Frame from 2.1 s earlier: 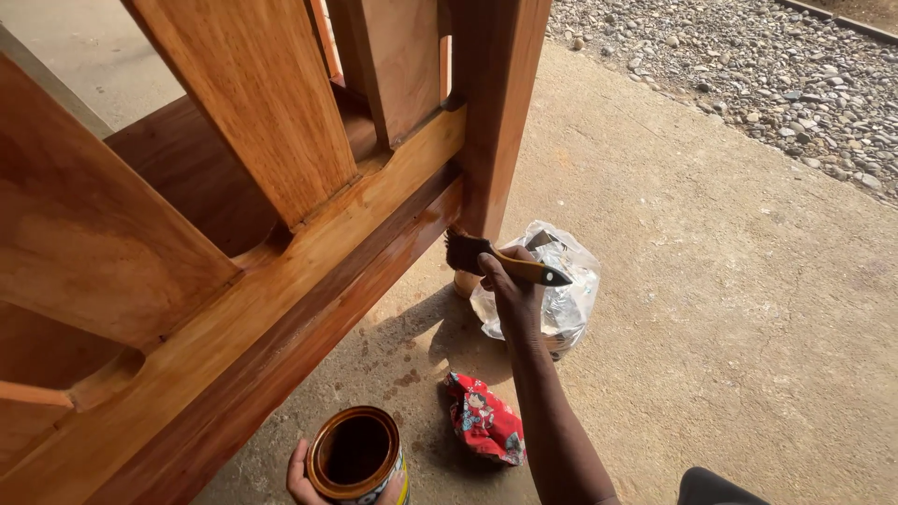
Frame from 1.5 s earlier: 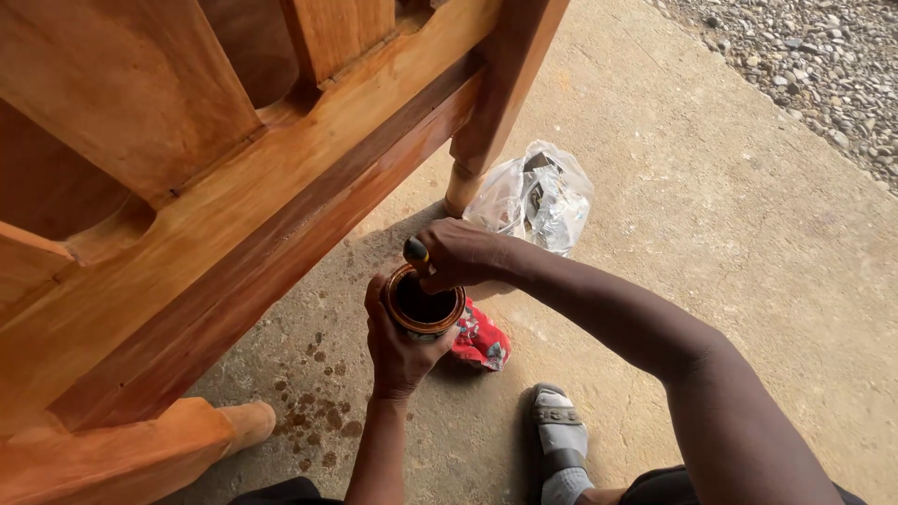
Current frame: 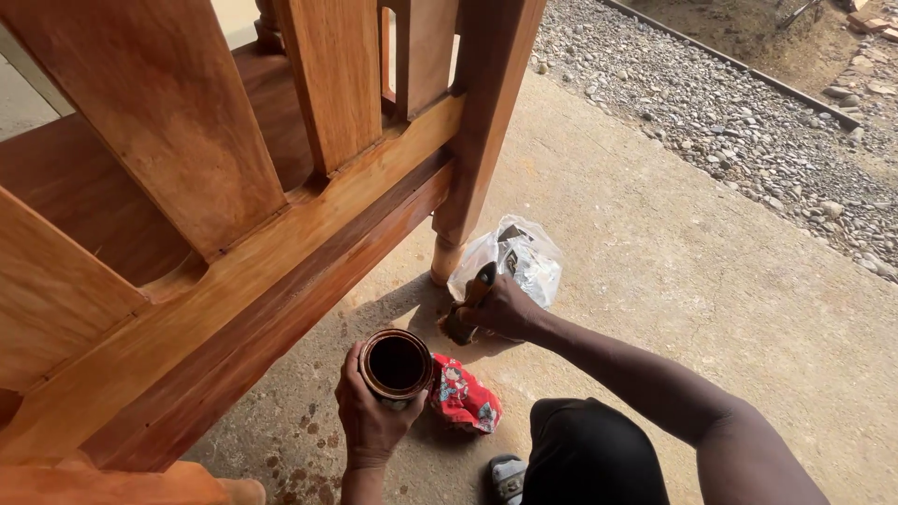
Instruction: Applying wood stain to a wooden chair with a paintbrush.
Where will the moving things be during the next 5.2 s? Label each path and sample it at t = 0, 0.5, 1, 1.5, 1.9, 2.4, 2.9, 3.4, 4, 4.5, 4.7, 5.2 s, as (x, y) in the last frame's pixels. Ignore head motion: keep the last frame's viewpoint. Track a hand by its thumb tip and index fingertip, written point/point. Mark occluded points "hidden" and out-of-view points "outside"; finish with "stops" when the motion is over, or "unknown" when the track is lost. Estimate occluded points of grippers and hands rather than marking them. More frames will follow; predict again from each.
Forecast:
yellow-handled paintbrush: (471, 303) (475, 254) (459, 256) (461, 256) (474, 254) (480, 235) (489, 239) (476, 244) (473, 248) (489, 248) (477, 236) (466, 238)
open can of wood stain: (396, 369) (336, 416) (332, 413) (331, 421) (331, 412) (329, 418) (331, 412) stops
left hand: (424, 386)/(355, 343) (367, 434)/(288, 397) (364, 428)/(286, 392) (361, 438)/(285, 402) (363, 424)/(279, 396) (360, 431)/(281, 399) (363, 424)/(280, 394) (362, 424)/(279, 390) (361, 424)/(280, 395) (361, 426)/(281, 392) (360, 419)/(277, 392) (364, 418)/(283, 385)
right hand: (463, 313)/(472, 311) (464, 252)/(472, 247) (454, 247)/(465, 247) (451, 242)/(461, 241) (461, 252)/(471, 252) (468, 232)/(478, 231) (469, 228)/(481, 230) (455, 237)/(462, 241) (456, 239)/(463, 244) (473, 229)/(481, 230) (468, 224)/(479, 226) (449, 230)/(457, 227)

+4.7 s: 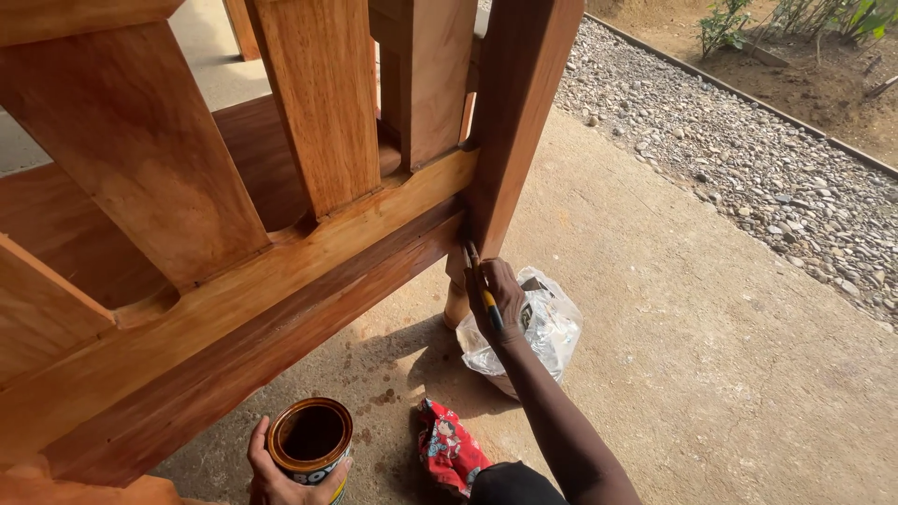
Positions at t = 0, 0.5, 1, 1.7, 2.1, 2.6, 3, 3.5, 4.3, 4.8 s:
yellow-handled paintbrush: (481, 285) (468, 286) (389, 331) (409, 306) (315, 385) (382, 266) (380, 273) (295, 327) (375, 358) (476, 279)
open can of wood stain: (312, 445) (317, 447) (322, 448) (318, 449) (324, 442) (328, 436) (334, 428) (372, 419) (345, 430) (345, 434)
left hand: (341, 459)/(263, 418) (344, 459)/(270, 413) (353, 461)/(268, 414) (354, 461)/(265, 423) (357, 456)/(269, 416) (362, 446)/(277, 409) (366, 437)/(286, 401) (403, 430)/(334, 386) (374, 439)/(304, 405) (376, 440)/(305, 404)
right hand: (474, 272)/(485, 274) (451, 276)/(461, 274) (372, 324)/(389, 322) (387, 312)/(397, 307) (311, 393)/(316, 372) (355, 277)/(367, 287) (354, 276)/(362, 286) (270, 329)/(289, 345) (369, 343)/(386, 353) (456, 273)/(458, 276)

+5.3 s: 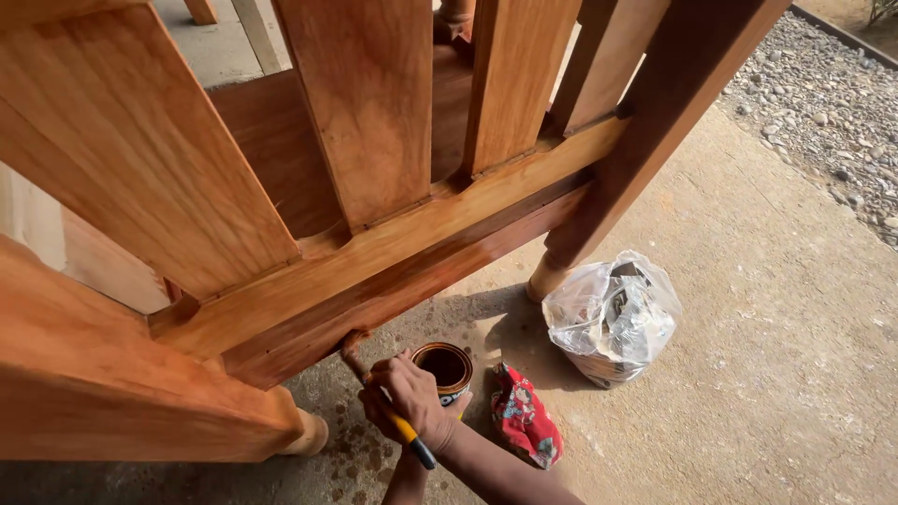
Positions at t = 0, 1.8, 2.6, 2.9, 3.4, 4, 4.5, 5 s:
yellow-handled paintbrush: (384, 400) (351, 438) (319, 427) (398, 365) (338, 408) (489, 274) (425, 294) (387, 307)
open can of wood stain: (441, 376) (420, 374) (411, 393) (408, 403) (412, 387) (428, 379) (419, 372) (409, 377)
left hand: (468, 391)/(405, 354) (367, 402)/(385, 392) (427, 392)/(379, 362) (448, 399)/(374, 365) (406, 392)/(374, 363) (458, 384)/(387, 349) (452, 376)/(379, 344) (436, 376)/(365, 345)
right hand: (376, 379)/(389, 371) (350, 424)/(354, 420) (302, 419)/(319, 406) (373, 368)/(384, 360) (315, 409)/(336, 391) (469, 261)/(480, 258) (401, 287)/(415, 282) (367, 312)/(381, 297)

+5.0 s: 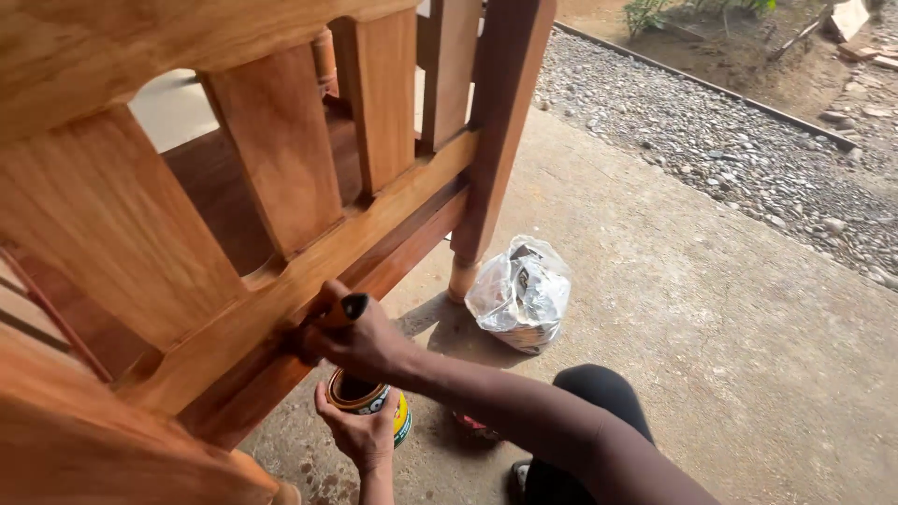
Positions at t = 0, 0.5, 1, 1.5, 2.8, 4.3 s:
yellow-handled paintbrush: (327, 324) (574, 208) (498, 300) (516, 310) (524, 244) (501, 286)
open can of wood stain: (368, 400) (362, 412) (360, 416) (365, 411) (355, 424) (354, 427)
clear plastic bag of scraps: (521, 293) (521, 293) (521, 293) (540, 277) (566, 251) (566, 251)
left hand: (392, 389)/(317, 386) (387, 404)/(310, 400) (379, 414)/(309, 404) (387, 407)/(315, 403) (382, 426)/(318, 408) (379, 426)/(310, 412)
right hand: (310, 333)/(319, 318) (562, 202)/(562, 203) (489, 291)/(491, 295) (508, 313)/(513, 314) (518, 237)/(518, 241) (494, 275)/(493, 278)

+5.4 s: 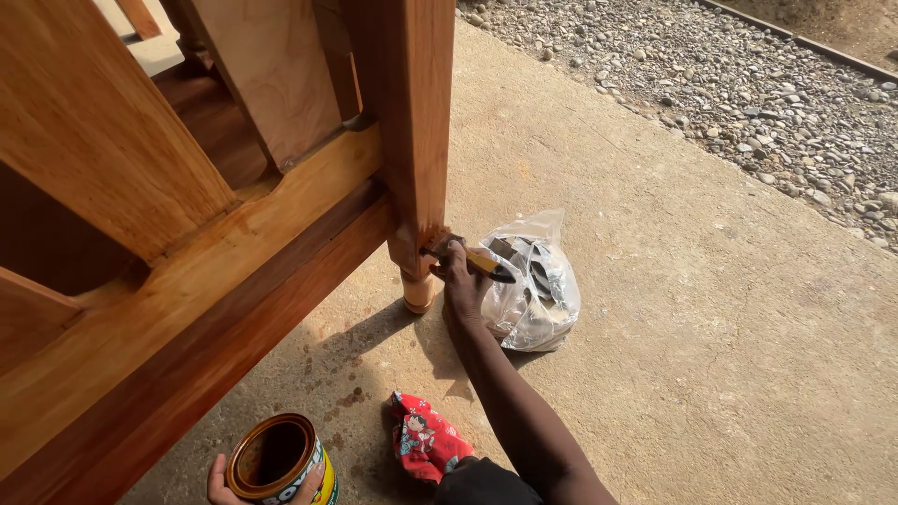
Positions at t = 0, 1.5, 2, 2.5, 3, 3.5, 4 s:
yellow-handled paintbrush: (467, 257) (466, 246) (493, 187) (464, 302) (472, 291) (417, 321) (418, 319)
right hand: (458, 243)/(461, 249) (457, 235)/(460, 237) (479, 180)/(480, 188) (458, 293)/(454, 298) (461, 286)/(458, 287) (418, 312)/(413, 298) (413, 308)/(414, 297)

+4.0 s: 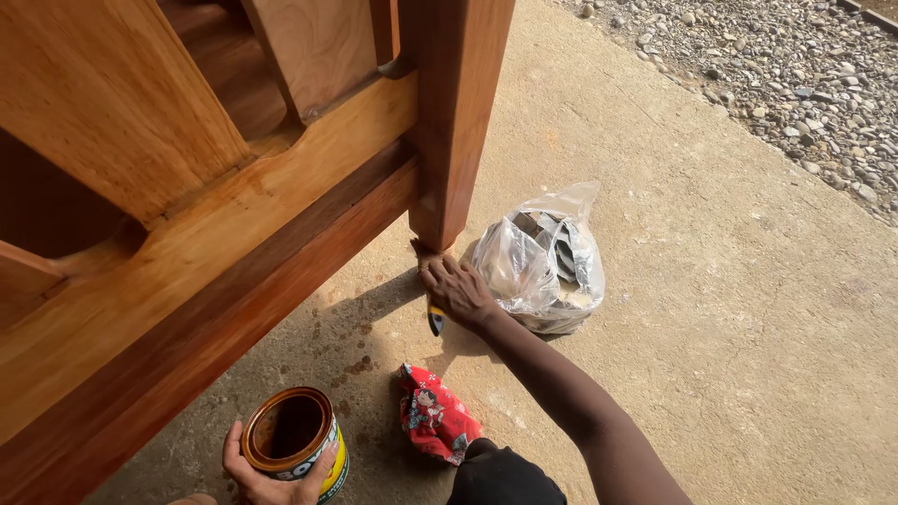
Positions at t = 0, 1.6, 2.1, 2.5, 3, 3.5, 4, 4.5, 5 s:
yellow-handled paintbrush: (434, 297) (477, 288) (478, 281) (496, 277) (404, 374) (403, 407) (402, 437) (368, 447) (401, 372)
open can of wood stain: (295, 442) hidden hidden hidden (334, 407) (373, 436) (358, 445) (336, 453) (350, 434)
right hand: (430, 286)/(431, 274) (472, 277)/(470, 282) (475, 273)/(478, 278) (489, 272)/(488, 274) (387, 388)/(388, 378) (402, 428)/(400, 418) (410, 446)/(386, 444) (375, 438)/(368, 427) (391, 393)/(406, 389)

